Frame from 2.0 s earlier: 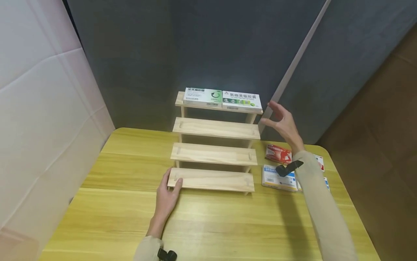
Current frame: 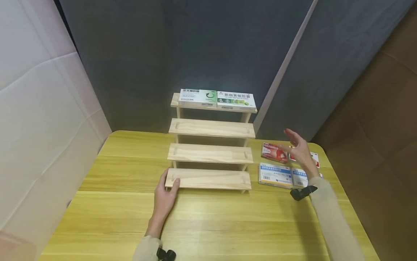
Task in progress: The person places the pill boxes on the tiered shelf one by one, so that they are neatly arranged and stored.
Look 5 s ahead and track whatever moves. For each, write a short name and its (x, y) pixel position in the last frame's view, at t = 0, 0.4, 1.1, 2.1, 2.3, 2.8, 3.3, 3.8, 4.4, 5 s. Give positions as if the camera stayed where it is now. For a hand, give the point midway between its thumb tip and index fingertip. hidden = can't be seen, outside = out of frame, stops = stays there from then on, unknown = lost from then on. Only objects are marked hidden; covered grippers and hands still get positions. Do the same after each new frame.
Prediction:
blue and white pill box: (276, 175) (276, 175) (276, 175) (276, 175) (276, 175) (276, 175) (276, 175) (277, 174) (279, 171) (279, 166)
right hand: (273, 136) (274, 142) (276, 151) (276, 163) (275, 165) (271, 171) (272, 175) (274, 173) (277, 172) (277, 169)

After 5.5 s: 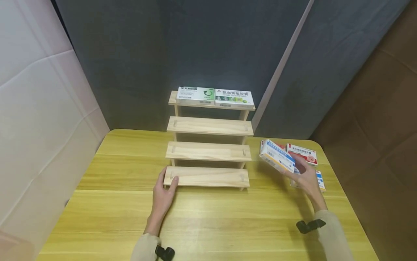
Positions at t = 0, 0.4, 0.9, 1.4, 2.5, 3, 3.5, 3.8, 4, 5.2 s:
blue and white pill box: (278, 158) (276, 152) (272, 146) (263, 141) (235, 137) (224, 136) (209, 130) (204, 127) (203, 125) (196, 123)
right hand: (276, 162) (276, 158) (271, 152) (264, 146) (236, 140) (224, 137) (210, 131) (205, 128) (203, 126) (196, 123)

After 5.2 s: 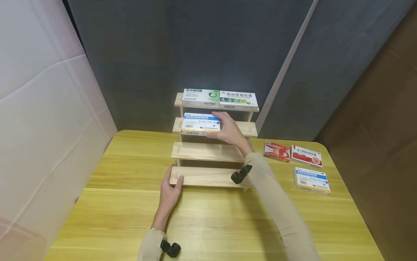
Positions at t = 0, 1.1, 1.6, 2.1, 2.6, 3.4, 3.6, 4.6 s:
right hand: (201, 124) (237, 134) (254, 141) (268, 147) (275, 151) (286, 163) (288, 166) (299, 176)

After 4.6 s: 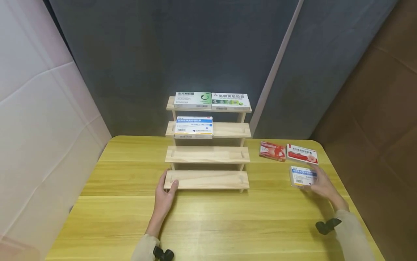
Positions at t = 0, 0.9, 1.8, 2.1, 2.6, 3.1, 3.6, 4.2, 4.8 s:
blue and white pill box: (306, 178) (305, 179) (303, 178) (302, 175) (300, 168) (297, 163) (293, 157) (287, 154) (274, 145)
right hand: (295, 175) (302, 181) (303, 182) (301, 180) (298, 174) (296, 169) (291, 165) (285, 163) (274, 153)

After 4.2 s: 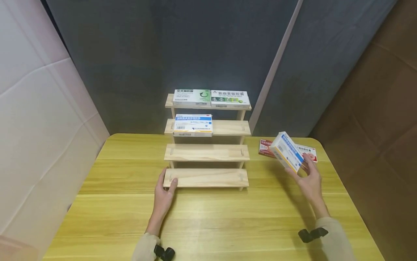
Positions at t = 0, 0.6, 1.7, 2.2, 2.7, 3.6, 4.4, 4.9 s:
blue and white pill box: (287, 152) (274, 143) (252, 132) (243, 129) (237, 127) (231, 125) stops
right hand: (285, 161) (274, 151) (254, 136) (245, 132) (239, 130) (234, 125) (236, 125) (251, 129)

